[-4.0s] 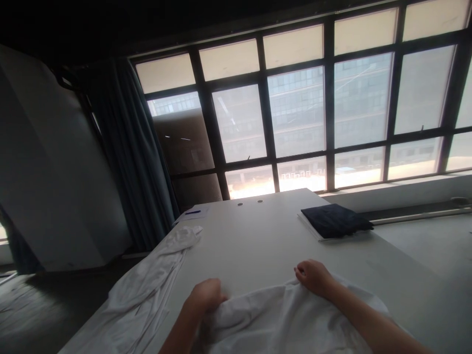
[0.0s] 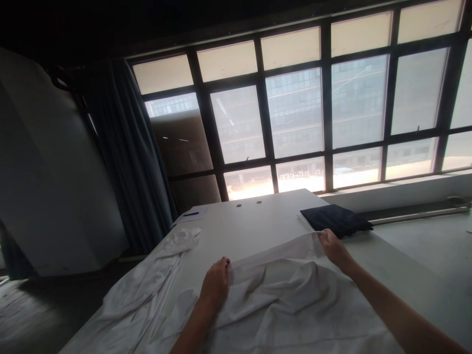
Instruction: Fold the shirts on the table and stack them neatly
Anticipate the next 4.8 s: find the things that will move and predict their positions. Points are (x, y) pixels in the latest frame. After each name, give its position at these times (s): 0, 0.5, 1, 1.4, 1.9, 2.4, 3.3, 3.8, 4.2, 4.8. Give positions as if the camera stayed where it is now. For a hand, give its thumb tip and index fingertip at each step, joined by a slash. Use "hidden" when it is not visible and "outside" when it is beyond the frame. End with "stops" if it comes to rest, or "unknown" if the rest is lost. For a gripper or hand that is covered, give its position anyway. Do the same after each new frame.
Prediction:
white long-sleeved shirt: (284, 310) (287, 308) (290, 316) (283, 320) (284, 312) (283, 316) (284, 310) (278, 312) (280, 323) (280, 319)
left hand: (226, 267)/(232, 266) (250, 302)/(261, 297) (264, 339)/(276, 307) (241, 287)/(237, 269) (233, 286)/(227, 281) (223, 305)/(222, 284) unknown
right hand: (320, 232)/(319, 236) (320, 233)/(318, 229) (299, 257)/(302, 244) (307, 279)/(307, 273) (319, 241)/(324, 241) (319, 260)/(324, 265) (314, 246)/(312, 241) (315, 266)/(318, 264) (309, 277)/(314, 274) (306, 266)/(306, 255)

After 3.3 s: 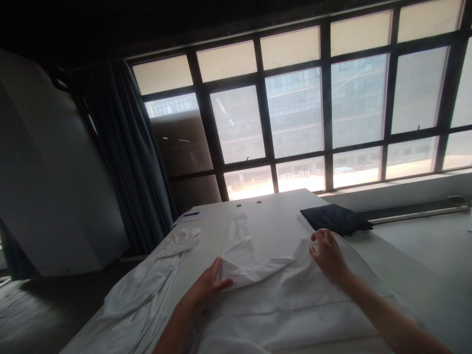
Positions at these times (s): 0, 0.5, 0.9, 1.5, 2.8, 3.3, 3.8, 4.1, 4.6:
white long-sleeved shirt: (284, 310) (278, 312) (280, 322) (280, 318) (279, 312) (278, 310) (271, 286) (276, 291) (271, 285)
right hand: (313, 246)/(312, 240) (314, 265)/(317, 264) (309, 277)/(314, 274) (306, 266)/(306, 255) (336, 267)/(333, 258) (335, 263)/(327, 245) (294, 255)/(290, 242) (253, 270)/(253, 256) (291, 250)/(295, 239)

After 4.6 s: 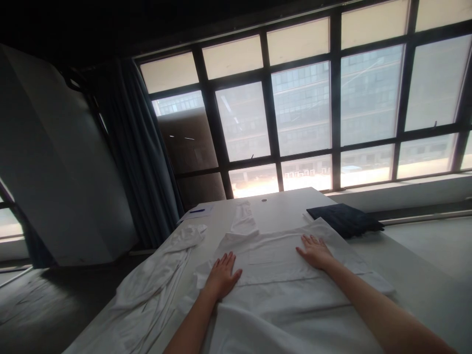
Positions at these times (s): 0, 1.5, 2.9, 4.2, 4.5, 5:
white long-sleeved shirt: (277, 283) (278, 279) (277, 270) (272, 280) (269, 277) (264, 266)
left hand: (240, 271)/(235, 256) (241, 279)/(232, 265) (277, 311)/(276, 292) (229, 335)/(232, 314) (216, 340)/(219, 301) (224, 305)/(223, 277)
right hand: (297, 249)/(301, 238) (348, 252)/(351, 249) (341, 277)/(337, 276) (318, 304)/(307, 277) (316, 300)/(306, 274) (304, 276)/(301, 258)

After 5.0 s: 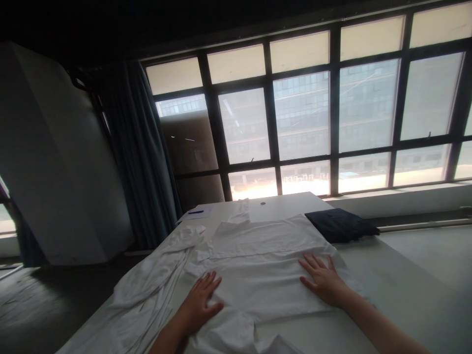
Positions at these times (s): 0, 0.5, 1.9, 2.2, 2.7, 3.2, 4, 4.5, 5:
white long-sleeved shirt: (262, 267) (264, 272) (269, 282) (269, 282) (264, 277) (263, 270) (271, 270) stops
left hand: (222, 305)/(222, 278) (236, 302)/(235, 301) (237, 309)/(234, 283) (230, 301)/(224, 279) (228, 305)/(218, 280) (215, 284)/(210, 269) outside/(245, 335) outside/(260, 325) (248, 303)/(246, 307)
right hand: (301, 278)/(299, 261) (293, 307)/(280, 287) (316, 286)/(316, 264) (322, 274)/(322, 258) (297, 285)/(302, 265) (305, 266)/(308, 253) (284, 333)/(277, 325) (276, 311)/(278, 311) outside

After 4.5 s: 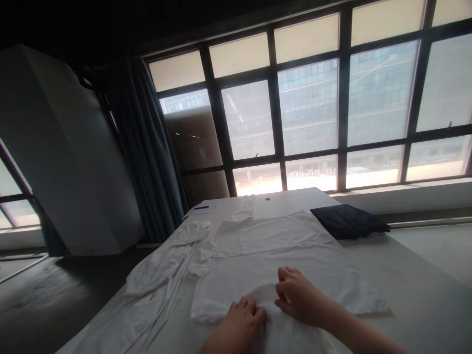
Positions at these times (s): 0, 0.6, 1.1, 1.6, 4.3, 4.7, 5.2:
white long-sleeved shirt: (274, 264) (274, 263) (274, 264) (276, 261) (265, 281) stops
left hand: outside/(264, 318) (253, 297)/(251, 301) (238, 324)/(235, 302) unknown
right hand: (280, 305)/(283, 305) outside/(284, 349) outside/(277, 352) (239, 283)/(235, 287) (295, 250)/(297, 238) (287, 257)/(288, 241) (269, 281)/(267, 260)

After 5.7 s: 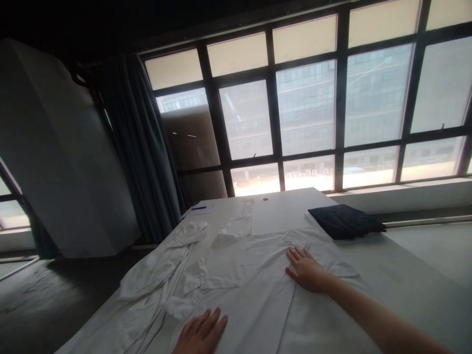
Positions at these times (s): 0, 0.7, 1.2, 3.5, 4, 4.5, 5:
white long-sleeved shirt: (264, 287) (269, 291) (270, 297) (274, 300) (274, 301) (276, 303) (270, 307)
left hand: outside/(225, 320) (245, 332)/(249, 297) outside/(236, 316) (228, 249)/(220, 253) (238, 250)/(232, 237) (257, 275)/(256, 279) (208, 280)/(203, 276)
right hand: (287, 269)/(286, 253) (285, 259)/(284, 246) (293, 271)/(292, 253) (289, 269)/(289, 265) (290, 269)/(289, 264) (294, 254)/(290, 259) (277, 282)/(270, 274)

